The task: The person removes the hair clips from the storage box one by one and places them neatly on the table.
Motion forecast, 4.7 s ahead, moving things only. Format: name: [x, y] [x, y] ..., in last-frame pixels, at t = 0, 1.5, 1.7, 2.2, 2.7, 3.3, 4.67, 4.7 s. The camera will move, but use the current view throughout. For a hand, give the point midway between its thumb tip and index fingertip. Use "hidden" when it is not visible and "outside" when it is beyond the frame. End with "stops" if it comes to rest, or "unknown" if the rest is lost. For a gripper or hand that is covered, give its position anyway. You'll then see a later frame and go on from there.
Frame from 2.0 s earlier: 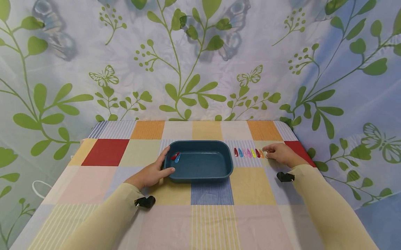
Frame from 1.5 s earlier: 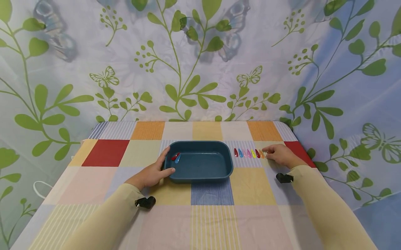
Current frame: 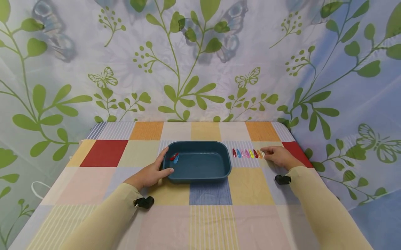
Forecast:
right hand: [266, 154] [267, 153] [267, 149] [229, 138] [193, 152] [183, 157] [179, 163] [179, 163]

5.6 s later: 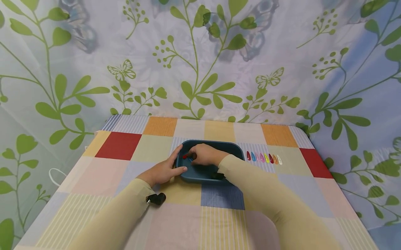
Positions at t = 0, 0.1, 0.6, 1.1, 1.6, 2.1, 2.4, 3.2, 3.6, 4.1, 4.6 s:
blue hair clip: hidden hidden hidden [194, 156] [212, 143] [244, 137] [262, 139] [286, 156] [284, 158] stops
right hand: [191, 161] [192, 161] [193, 161] [195, 156] [212, 142] [245, 137] [264, 139] [290, 156] [288, 159] stops

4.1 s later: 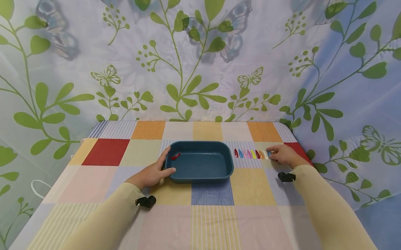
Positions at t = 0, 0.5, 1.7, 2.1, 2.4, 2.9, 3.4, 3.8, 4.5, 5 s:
right hand: [272, 155] [272, 155] [273, 155] [273, 155] [273, 155] [273, 156] [274, 155] [273, 147] [208, 144] [186, 153]

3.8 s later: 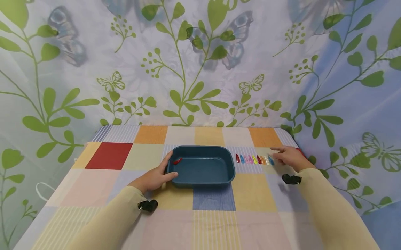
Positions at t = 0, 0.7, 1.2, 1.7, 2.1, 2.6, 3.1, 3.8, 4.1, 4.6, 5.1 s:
right hand: [274, 152] [210, 148] [188, 157] [184, 159] [182, 161] [182, 163] [183, 163] [179, 168] stops

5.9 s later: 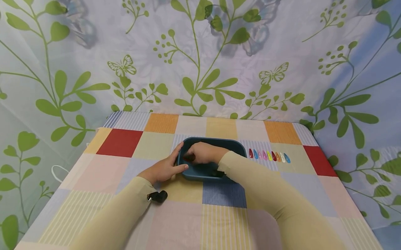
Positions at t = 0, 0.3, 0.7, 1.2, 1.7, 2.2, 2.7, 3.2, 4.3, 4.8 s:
red hair clip: hidden hidden hidden hidden hidden [208, 144] [249, 133] [282, 143] [293, 156] [293, 157]
right hand: [191, 163] [191, 163] [191, 163] [191, 161] [196, 158] [209, 145] [251, 133] [285, 141] [297, 157] [296, 157]

